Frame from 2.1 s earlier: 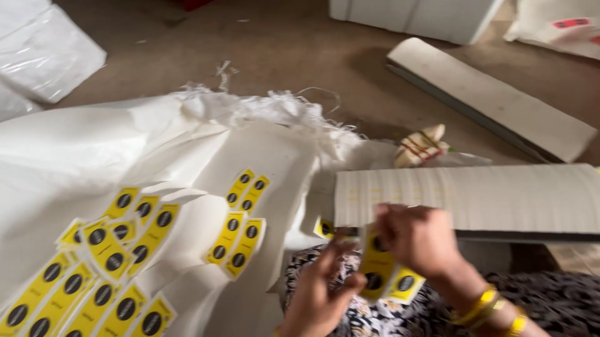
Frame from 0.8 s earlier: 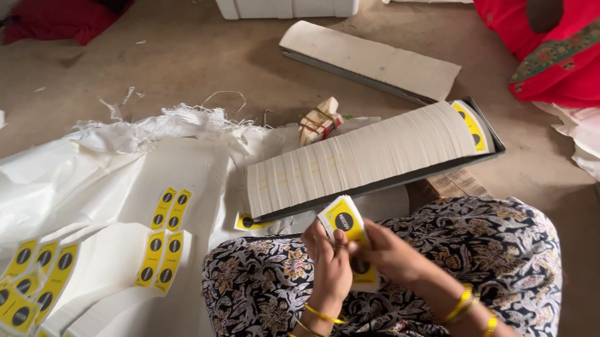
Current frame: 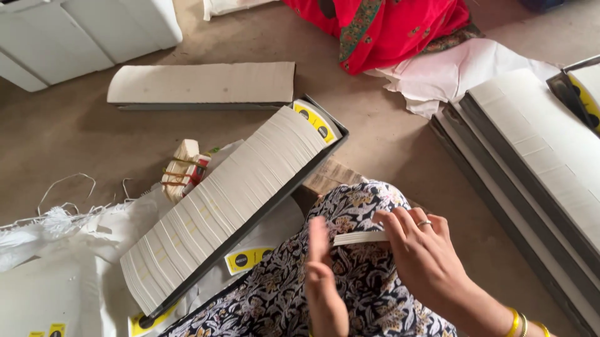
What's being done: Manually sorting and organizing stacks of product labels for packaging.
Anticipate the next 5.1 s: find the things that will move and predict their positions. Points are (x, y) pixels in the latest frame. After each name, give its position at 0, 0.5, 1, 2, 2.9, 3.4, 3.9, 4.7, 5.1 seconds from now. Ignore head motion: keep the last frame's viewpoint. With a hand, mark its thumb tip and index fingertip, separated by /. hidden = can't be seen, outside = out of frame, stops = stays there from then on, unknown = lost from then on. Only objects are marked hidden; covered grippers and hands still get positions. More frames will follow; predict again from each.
stack of yellow labels: (367, 238) (384, 230) (391, 226) (323, 131) (335, 101) (320, 97) (304, 115) stops
left hand: (305, 264)/(312, 222) (375, 215)/(356, 176) (362, 196)/(360, 185) (299, 134)/(302, 114) (298, 101)/(294, 94) (281, 99)/(283, 99) (285, 94)/(274, 86) (325, 133)/(291, 107) (328, 128)/(302, 101)
right hand: (390, 241)/(376, 216) (395, 237)/(387, 220) (415, 220)/(404, 197) (344, 141)/(338, 130) (340, 99)/(342, 93) (324, 97)/(326, 90) (307, 113)/(306, 106) (321, 110)/(301, 105) (322, 110)/(302, 105)

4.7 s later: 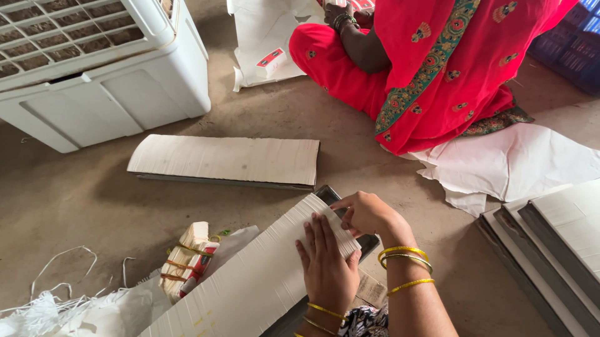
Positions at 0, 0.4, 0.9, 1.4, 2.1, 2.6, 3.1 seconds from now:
left hand: (359, 253)/(321, 218) (364, 249)/(334, 214) (359, 254)/(341, 218) (348, 243)/(312, 213) (331, 259)/(302, 231) (357, 261)/(332, 230) (340, 240)/(318, 212)
right hand: (356, 219)/(332, 207) (357, 219)/(333, 208) (357, 220)/(333, 208) (357, 226)/(332, 210) (335, 220)/(329, 216) (340, 225)/(329, 225) (341, 236)/(326, 220)

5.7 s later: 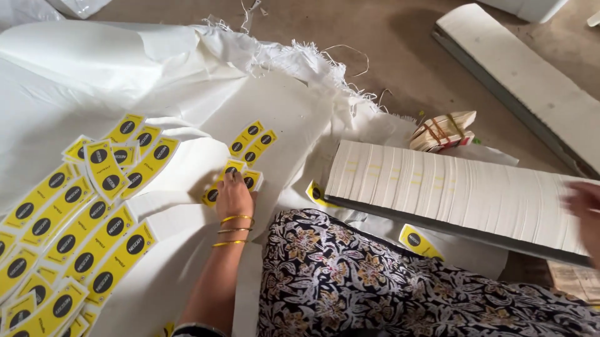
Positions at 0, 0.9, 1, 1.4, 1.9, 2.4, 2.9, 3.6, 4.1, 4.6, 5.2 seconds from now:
stack of yellow labels: (231, 185) (231, 185) (232, 185) (218, 170) (230, 174) (396, 99) (412, 239) (466, 260) (447, 246) (491, 264) outside
left hand: (252, 192)/(238, 176) (197, 186)/(183, 173) (155, 178)/(141, 163) (155, 171)/(132, 152) (160, 172)/(134, 152) (149, 177)/(121, 159) (407, 239)/(411, 224) (478, 268)/(463, 234) (415, 254)/(411, 239) (486, 250)/(480, 236) outside

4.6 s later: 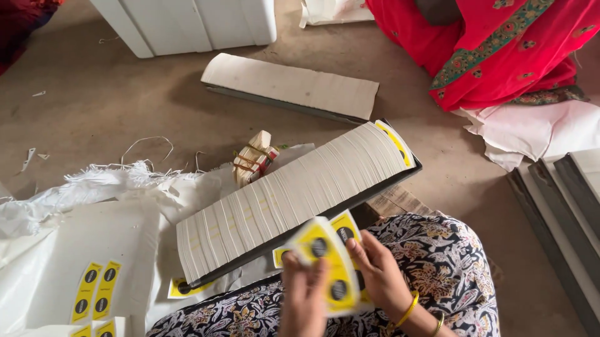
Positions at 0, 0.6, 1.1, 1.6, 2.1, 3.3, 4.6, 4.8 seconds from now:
stack of yellow labels: (330, 264) (437, 267) (458, 272) (495, 282) (497, 296) (443, 104) (398, 134) hidden
left hand: (314, 261)/(313, 246) (425, 298)/(406, 242) (376, 273)/(381, 244) (482, 256)/(469, 220) (455, 253)/(449, 236) (392, 125)/(398, 109) (391, 142)/(367, 116) (409, 162)/(394, 129)
right hand: (355, 243)/(347, 252) (450, 293)/(440, 253) (464, 294)/(457, 255) (493, 301)/(489, 264) (501, 308)/(493, 253) (447, 109)/(453, 104) (396, 129)/(403, 123) (403, 136)/(398, 135)

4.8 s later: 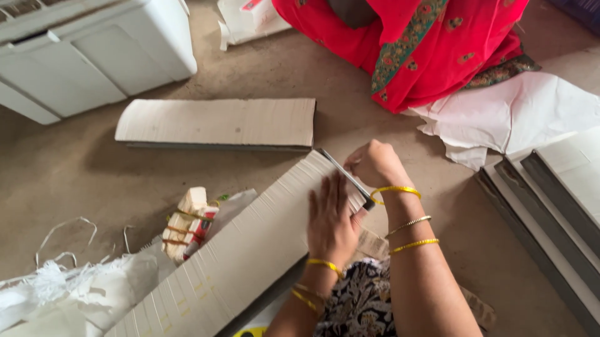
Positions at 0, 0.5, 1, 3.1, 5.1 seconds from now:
left hand: (363, 208)/(336, 172) (369, 210)/(333, 170) (365, 202)/(336, 167) outside outside
right hand: (353, 169)/(347, 167) (358, 181)/(339, 167) (353, 175)/(336, 162) (264, 229)/(256, 225) outside

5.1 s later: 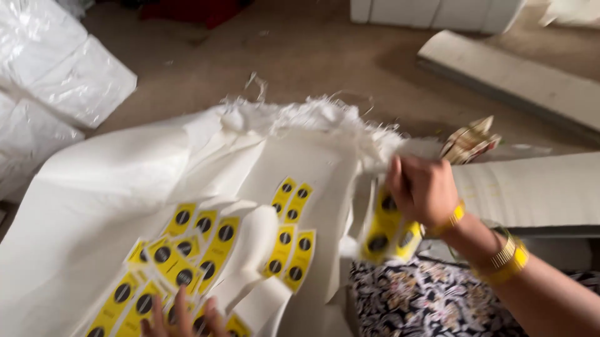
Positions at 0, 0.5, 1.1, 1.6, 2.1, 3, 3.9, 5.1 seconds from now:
stack of yellow labels: (392, 225) (530, 284) outside outside outside outside outside outside
left hand: (212, 298)/(187, 287) (540, 275)/(529, 266) outside outside outside outside outside outside
right hand: (391, 165)/(401, 181) outside outside outside outside outside outside outside

